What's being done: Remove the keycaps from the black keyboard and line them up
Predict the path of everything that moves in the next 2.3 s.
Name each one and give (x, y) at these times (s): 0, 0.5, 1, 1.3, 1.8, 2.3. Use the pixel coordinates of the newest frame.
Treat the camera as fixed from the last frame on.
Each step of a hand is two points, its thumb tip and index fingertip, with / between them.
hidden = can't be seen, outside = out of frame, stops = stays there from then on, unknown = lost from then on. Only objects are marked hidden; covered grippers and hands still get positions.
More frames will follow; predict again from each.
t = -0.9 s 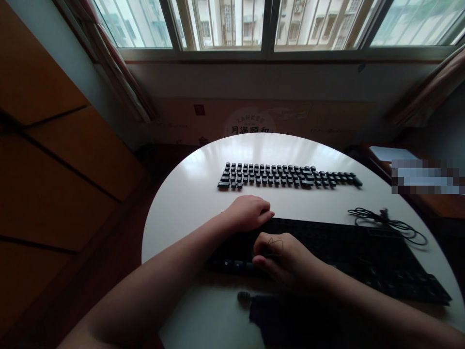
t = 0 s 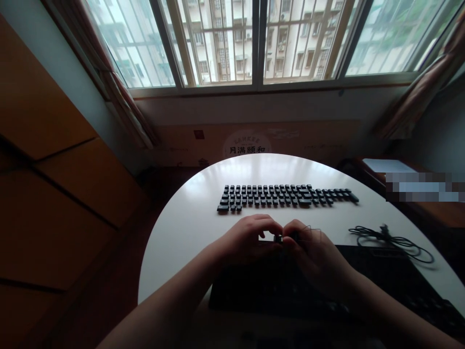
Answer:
wire keycap puller: (305, 234) (288, 240) (290, 239) (288, 241) (290, 241) (292, 247)
black keycap: (278, 238) (273, 238) (257, 223) (253, 217) (247, 210) (246, 208)
left hand: (282, 249)/(283, 241) (275, 246)/(277, 241) (257, 227)/(263, 222) (247, 218)/(253, 220) (244, 212)/(253, 206) (243, 208)/(249, 207)
right hand: (282, 241)/(284, 243) (278, 241)/(280, 244) (279, 240)/(284, 243) (279, 243)/(285, 247) (278, 244)/(286, 247) (277, 251)/(285, 250)

